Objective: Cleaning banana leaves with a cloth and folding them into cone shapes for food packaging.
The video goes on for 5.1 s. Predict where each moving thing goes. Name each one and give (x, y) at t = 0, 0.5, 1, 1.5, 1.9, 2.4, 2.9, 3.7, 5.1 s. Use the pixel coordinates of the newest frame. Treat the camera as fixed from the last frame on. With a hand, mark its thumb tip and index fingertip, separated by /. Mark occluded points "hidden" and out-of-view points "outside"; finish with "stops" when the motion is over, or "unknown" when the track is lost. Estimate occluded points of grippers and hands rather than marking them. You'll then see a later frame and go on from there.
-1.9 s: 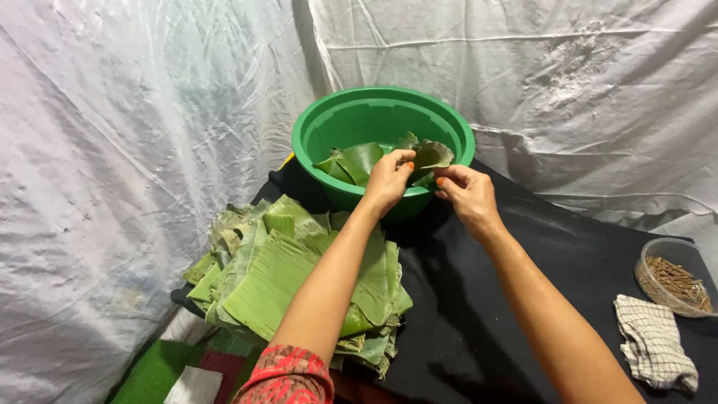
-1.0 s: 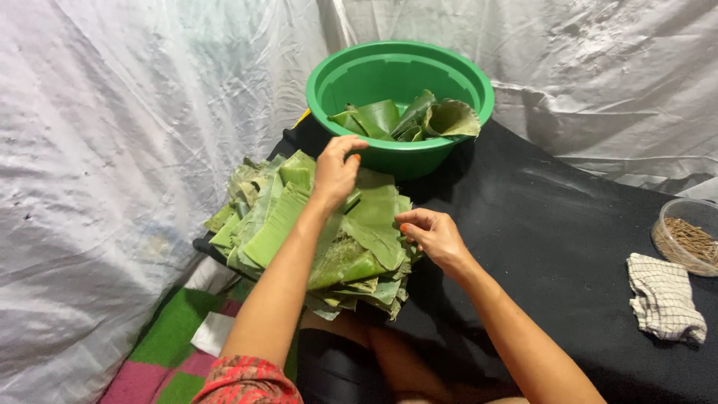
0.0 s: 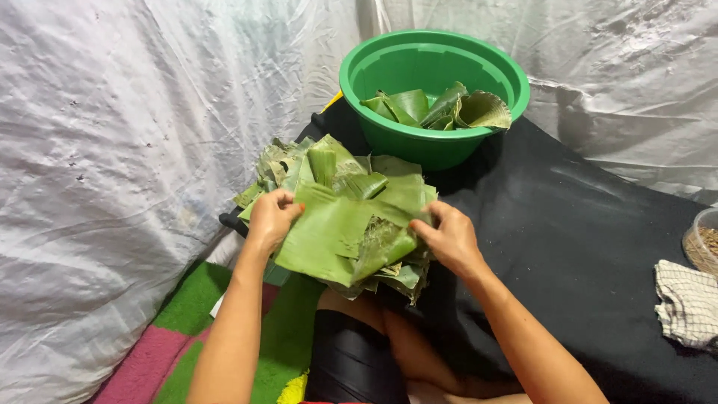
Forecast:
rectangular banana leaf sheet: (350, 233) (416, 215) (502, 223) (530, 236) (560, 254) (577, 256) (582, 257) (577, 250) (572, 246)
white checkered cloth: (689, 305) (689, 305) (689, 305) (689, 305) (689, 305) (689, 305) (689, 305) (645, 248) (610, 260)
left hand: (302, 211)/(298, 205) (343, 178)/(342, 175) (409, 177)/(409, 177) (432, 191)/(434, 190) (468, 214)/(473, 208) (488, 217)/(493, 215) (489, 243)/(508, 222) (503, 250)/(512, 225) (498, 252)/(508, 226)
right hand: (411, 226)/(418, 218) (472, 239)/(483, 209) (538, 249)/(548, 227) (570, 259)/(575, 247) (605, 264)/(610, 255) (624, 278)/(632, 272) (638, 278)/(643, 270) (648, 271)/(648, 238) (603, 280)/(597, 263)

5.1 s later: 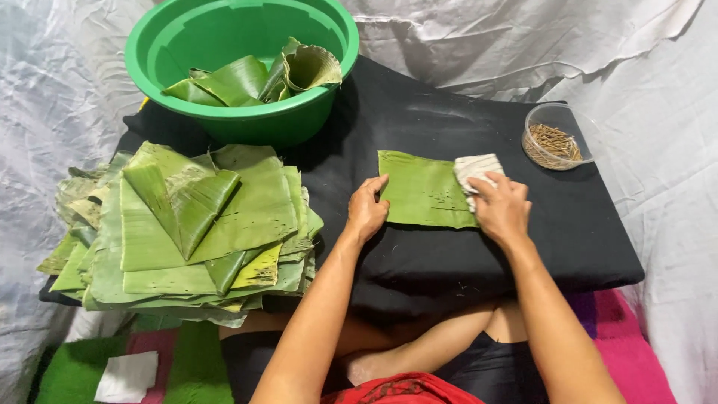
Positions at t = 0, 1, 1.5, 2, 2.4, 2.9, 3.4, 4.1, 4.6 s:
rectangular banana leaf sheet: (438, 191) (441, 191) (445, 193) (443, 192) (454, 187) (448, 191) (452, 188) stops
white checkered cloth: (478, 178) (486, 173) (494, 179) (451, 170) (434, 182) (495, 188) (427, 172) (426, 169) (442, 196)
right hand: (477, 198)/(469, 184) (487, 195)/(478, 182) (492, 198)/(486, 186) (454, 189)/(443, 177) (440, 200)/(428, 190) (501, 210)/(489, 199) (430, 189)/(418, 183) (430, 187)/(418, 176) (454, 217)/(435, 205)

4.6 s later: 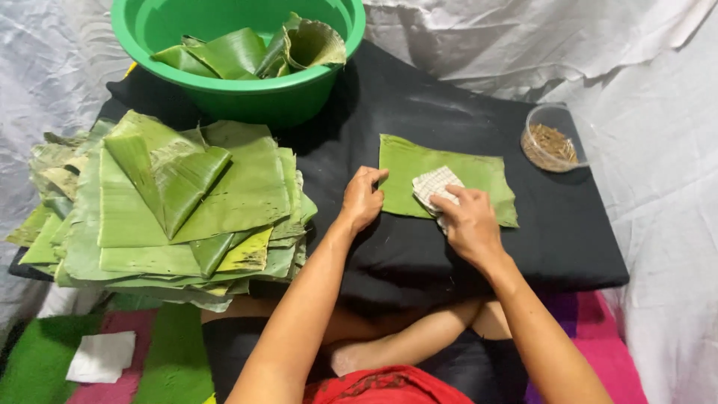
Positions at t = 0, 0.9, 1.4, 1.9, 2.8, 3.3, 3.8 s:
white checkered cloth: (438, 191) (424, 188) (433, 153) (487, 167) (447, 183) (465, 169) (439, 172)
left hand: (380, 194)/(388, 172) (378, 194)/(385, 171) (380, 193)/(386, 169) (380, 195)/(385, 171) (379, 191)/(387, 167) (472, 188)/(478, 187) (443, 191)/(447, 192)
right hand: (449, 212)/(430, 200) (431, 212)/(417, 199) (437, 176)/(428, 165) (487, 184)/(480, 172) (500, 204)/(508, 180) (502, 205)/(495, 189) (502, 207)/(498, 190)

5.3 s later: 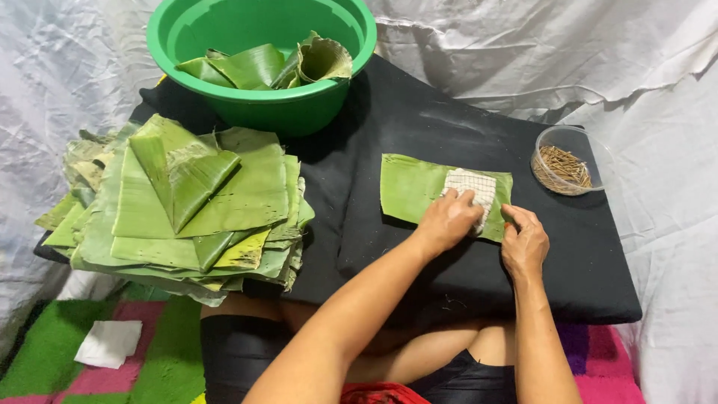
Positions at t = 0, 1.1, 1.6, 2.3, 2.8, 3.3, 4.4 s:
white checkered cloth: (470, 193) (425, 183) (469, 195) (480, 195) (392, 178) (413, 195) (415, 175)
left hand: (474, 214)/(473, 216) (427, 204)/(433, 206) (468, 213)/(479, 216) (482, 219)/(488, 213) (401, 195)/(396, 200) (416, 219)/(413, 222) (416, 190)/(421, 193)

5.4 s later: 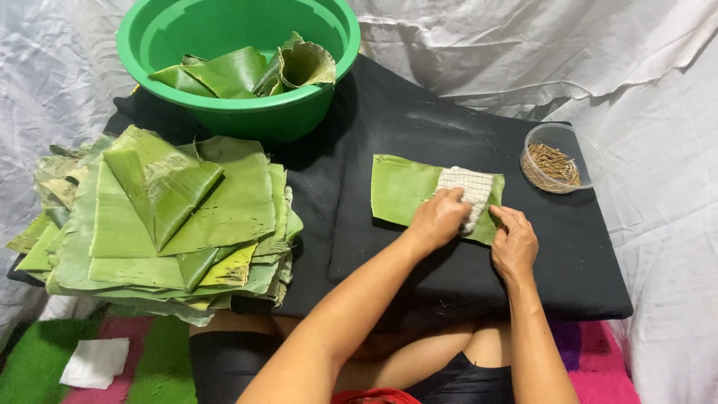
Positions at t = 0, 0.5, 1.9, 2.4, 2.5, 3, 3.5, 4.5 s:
rectangular banana leaf sheet: (434, 196) (443, 202) (438, 192) (436, 190) (436, 192) (434, 190) (422, 206) (431, 215)
white checkered cloth: (466, 193) (426, 174) (434, 206) (495, 204) (523, 207) (537, 207) (532, 219) (439, 188)
left hand: (458, 211)/(459, 215) (425, 191)/(425, 195) (378, 201)/(379, 180) (378, 204)/(383, 184) (370, 203)/(379, 182) (353, 182)/(372, 168) (368, 181)/(370, 182) (370, 204)/(381, 185)
right hand: (503, 230)/(488, 208) (504, 228)/(491, 208) (447, 209)/(448, 202) (495, 234)/(486, 215) (527, 233)/(518, 213) (513, 223)/(495, 199) (520, 206)/(538, 194) (452, 219)/(433, 196)

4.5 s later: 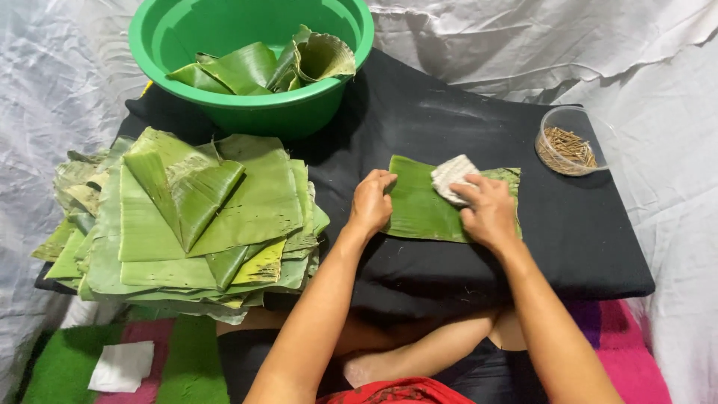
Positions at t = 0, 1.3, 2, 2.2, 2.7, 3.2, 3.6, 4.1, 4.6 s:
rectangular banana leaf sheet: (449, 206) (448, 201) (450, 200) (449, 201) (450, 200) (453, 198) (451, 199) (467, 176) (459, 224)
white checkered cloth: (455, 180) (474, 180) (490, 186) (508, 176) (504, 183) (543, 191) (570, 208) stops
left hand: (386, 198)/(397, 179) (385, 197)/(396, 180) (386, 197)/(397, 180) (386, 197)/(397, 180) (385, 198)/(398, 179) (381, 191)/(384, 157) (386, 192)/(382, 156) (382, 181)/(394, 174) (389, 196)/(412, 184)
right hand: (470, 210)/(450, 187) (491, 207)/(473, 191) (500, 218)/(487, 196) (519, 206)/(506, 184) (518, 211)/(504, 192) (540, 204)/(540, 190) (525, 203)/(527, 182) (536, 180)/(532, 161) (514, 212)/(518, 172)

